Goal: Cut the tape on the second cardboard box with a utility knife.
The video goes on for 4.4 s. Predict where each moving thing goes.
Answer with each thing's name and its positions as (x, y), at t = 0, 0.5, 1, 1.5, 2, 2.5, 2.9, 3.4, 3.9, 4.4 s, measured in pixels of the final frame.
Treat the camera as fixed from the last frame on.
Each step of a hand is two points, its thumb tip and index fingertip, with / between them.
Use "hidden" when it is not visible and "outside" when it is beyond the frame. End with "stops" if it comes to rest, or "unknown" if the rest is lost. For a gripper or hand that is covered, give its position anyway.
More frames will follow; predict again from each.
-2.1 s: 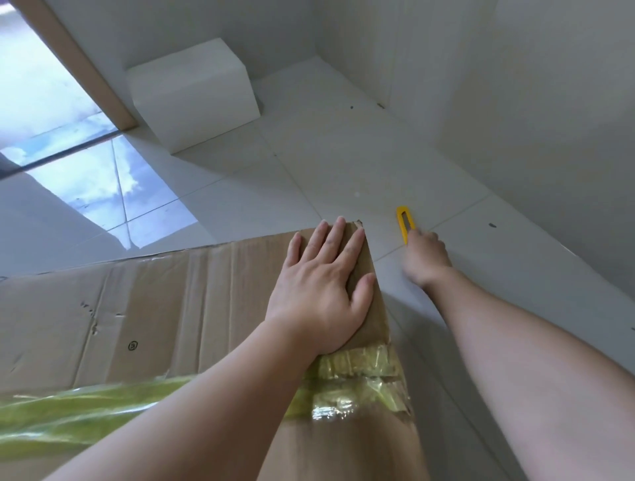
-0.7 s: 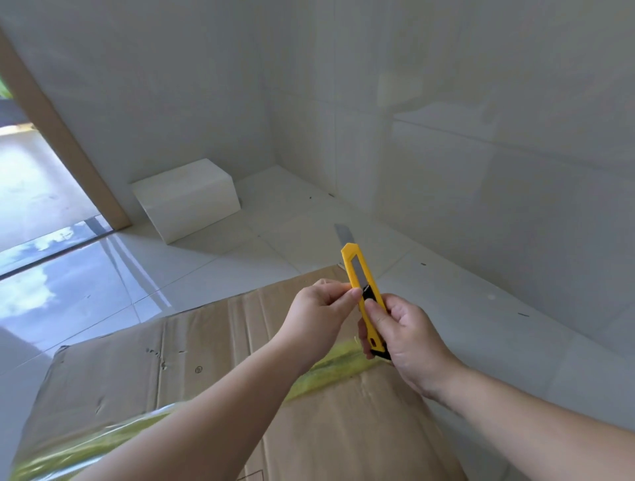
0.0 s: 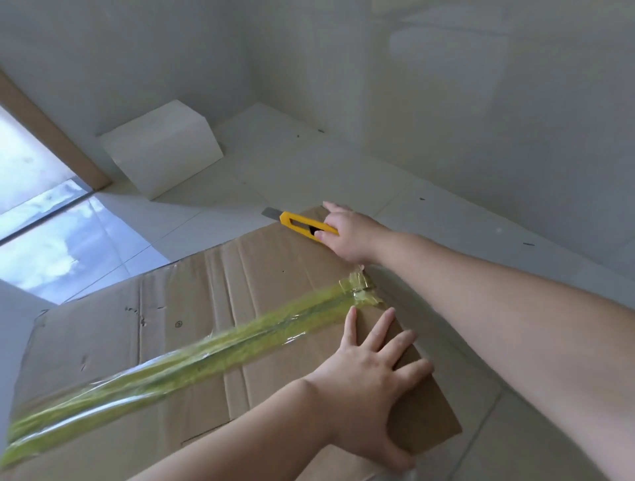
yellow utility knife: (312, 228) (314, 206) (377, 243) (359, 220) (365, 226) (370, 240) (377, 253) (380, 263) (396, 272) (403, 272)
brown cardboard box with yellow tape: (218, 355) (205, 314) (197, 278) (199, 283) stops
left hand: (408, 450)/(432, 350) (336, 429)/(386, 346) (313, 299)/(300, 258) (303, 287)/(296, 251) (301, 284)/(294, 251) (296, 284)/(288, 250) (293, 288)/(286, 255) (295, 288)/(288, 254) (295, 289)/(287, 254) (329, 320)/(352, 292)
right hand: (315, 231)/(332, 243) (322, 205)/(338, 214) (375, 235)/(368, 244) (357, 210)/(351, 217) (362, 217)/(355, 219) (365, 231)/(358, 233) (371, 246)/(363, 246) (374, 257)/(366, 261) (388, 265)/(378, 268) (398, 268)/(390, 273)

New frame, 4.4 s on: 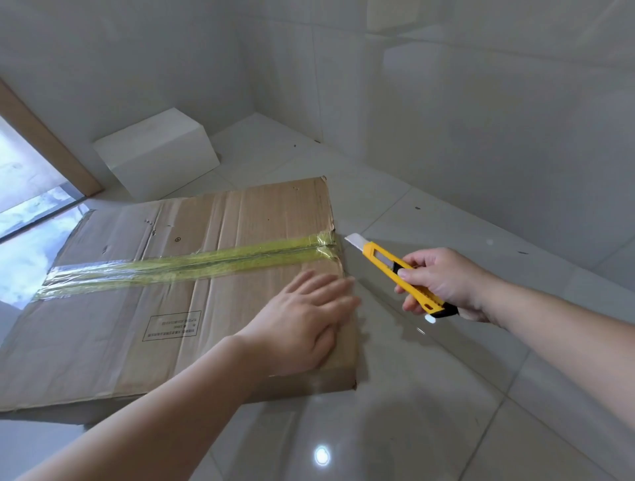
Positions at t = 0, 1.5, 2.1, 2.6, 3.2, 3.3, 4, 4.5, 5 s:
yellow utility knife: (406, 279) (360, 252) (420, 338) (314, 260) (271, 274) (289, 298) (351, 245) (307, 345) (301, 329)
brown cardboard box with yellow tape: (193, 291) (193, 291) (193, 291) (193, 291) (190, 302) (189, 303) (228, 290) (241, 285) (233, 285)
left hand: (331, 327)/(354, 298) (330, 307)/(332, 284) (299, 285)/(301, 267) (182, 279)/(181, 255) (49, 321)/(26, 312) (51, 319)/(25, 310) (128, 321)/(77, 300) (168, 237)/(152, 227) (161, 225)/(136, 217)
right hand: (400, 274)/(393, 279) (364, 255)/(356, 230) (435, 352)/(413, 327) (328, 275)/(329, 282) (279, 282)/(293, 279) (301, 308)/(313, 302) (363, 256)/(375, 257) (360, 373)/(318, 346) (329, 325)/(313, 326)

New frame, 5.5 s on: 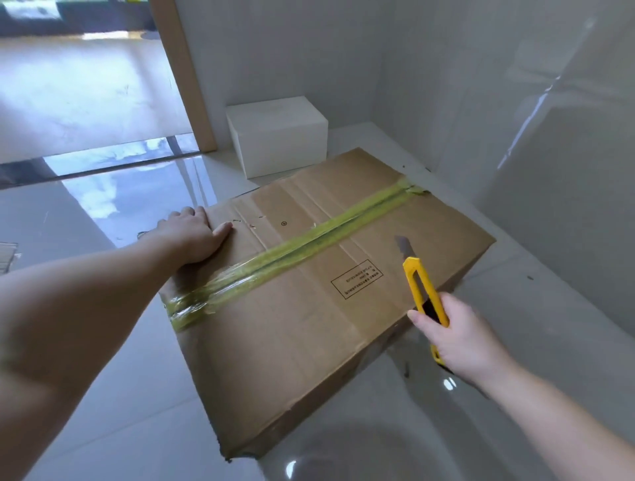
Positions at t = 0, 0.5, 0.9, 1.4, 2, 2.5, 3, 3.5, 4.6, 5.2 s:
yellow utility knife: (428, 303) (446, 277) (469, 321) (584, 352) outside outside outside outside outside outside
brown cardboard box with yellow tape: (313, 278) (326, 287) (361, 292) (425, 301) (445, 306) stops
left hand: (228, 223)/(196, 212) (250, 266)/(216, 241) (303, 308)/(267, 264) (410, 370)/(368, 309) (477, 444)/(474, 432) (474, 440)/(471, 430) (488, 445)/(472, 435) (485, 434)/(466, 431) (466, 400)/(478, 365) (461, 390)/(477, 365)
right hand: (407, 311)/(427, 326) (425, 273)/(444, 291) (461, 331)/(481, 346) (580, 360)/(617, 391) outside/(625, 474) outside outside outside outside outside

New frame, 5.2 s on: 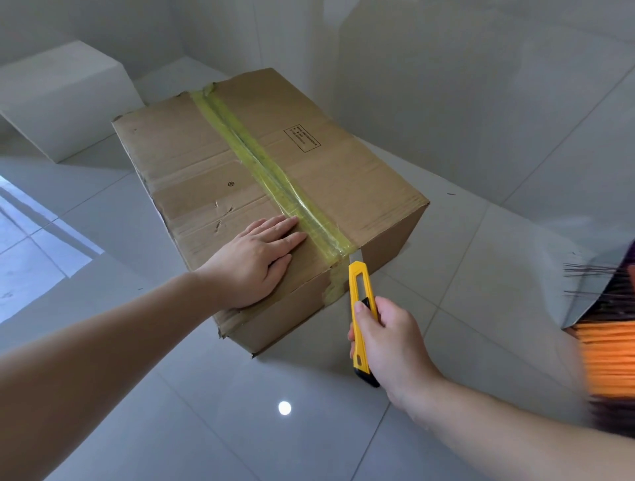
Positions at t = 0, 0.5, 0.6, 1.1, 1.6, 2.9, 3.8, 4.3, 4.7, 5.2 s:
yellow utility knife: (362, 317) (362, 320) (360, 317) (344, 341) (345, 358) (322, 383) (345, 389) (362, 318) (354, 305) (383, 278)
left hand: (288, 252)/(305, 231) (287, 251)/(305, 231) (288, 252)/(306, 232) (286, 253)/(305, 231) (290, 269)/(302, 248) (264, 242)/(266, 239) (276, 278)/(255, 280) (273, 292)/(254, 294) (271, 292)/(253, 294) (278, 290)/(255, 294)
right hand: (358, 303)/(358, 325) (358, 303)/(356, 327) (357, 300)/(355, 323) (337, 324)/(338, 351) (337, 338)/(332, 362) (310, 362)/(307, 384) (335, 385)/(323, 375) (372, 334)/(348, 305) (361, 323)/(342, 295) (386, 309)/(374, 268)

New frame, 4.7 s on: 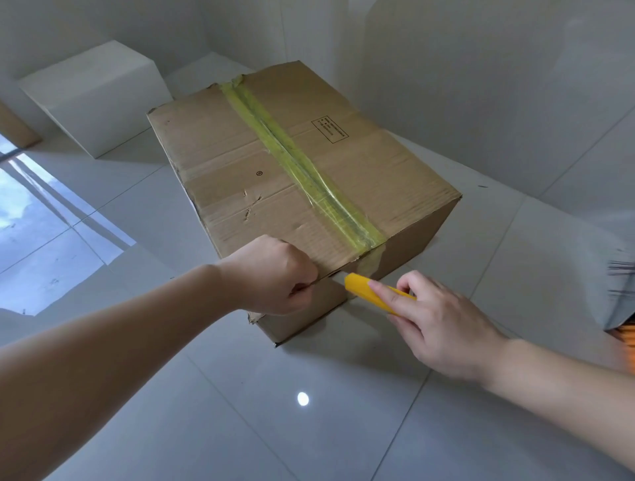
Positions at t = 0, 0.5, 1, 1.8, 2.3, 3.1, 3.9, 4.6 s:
yellow utility knife: (385, 298) (414, 271) (446, 209) (349, 143) (268, 69) (241, 89) stops
left hand: (301, 282)/(285, 283) (309, 281)/(287, 283) (320, 232)/(301, 243) (254, 139)/(248, 137) (226, 97)/(229, 88) (222, 83)/(225, 84) stops
right hand: (392, 316)/(372, 287) (417, 302)/(405, 260) (451, 221)/(436, 194) (356, 147)/(357, 147) (272, 72)/(265, 55) (251, 96)/(239, 69) (244, 94)/(233, 69) (241, 94)/(250, 102)

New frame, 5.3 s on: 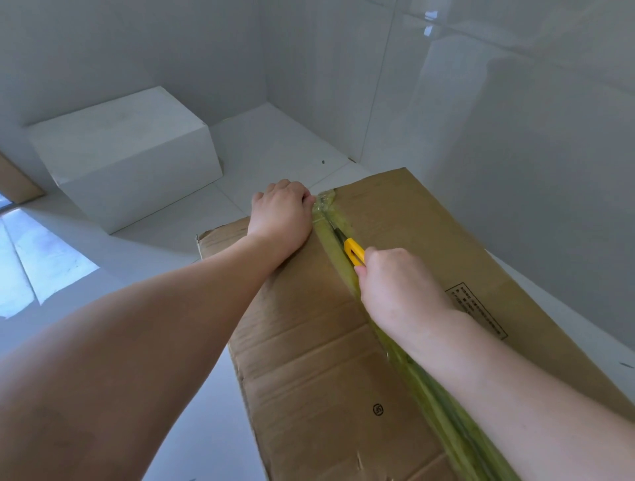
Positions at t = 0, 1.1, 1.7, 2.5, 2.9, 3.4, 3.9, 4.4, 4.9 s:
yellow utility knife: (355, 254) (380, 295) (393, 318) (413, 348) (419, 359) (429, 371) (436, 384) (437, 385) (438, 389)
left hand: (307, 190)/(305, 197) (325, 252)/(349, 257) (328, 261)/(355, 269) (340, 281)/(367, 288) (344, 283)/(372, 290) (353, 301)/(378, 306) (355, 305)/(379, 311) (361, 314)/(383, 319) (361, 315)/(380, 322)
right hand: (368, 262)/(372, 270) (396, 309)/(392, 281) (400, 333)/(400, 319) (431, 366)/(423, 336) (446, 383)/(434, 357) (459, 397)/(440, 367) (460, 402)/(446, 378) (463, 410)/(451, 386) (466, 415)/(454, 391)

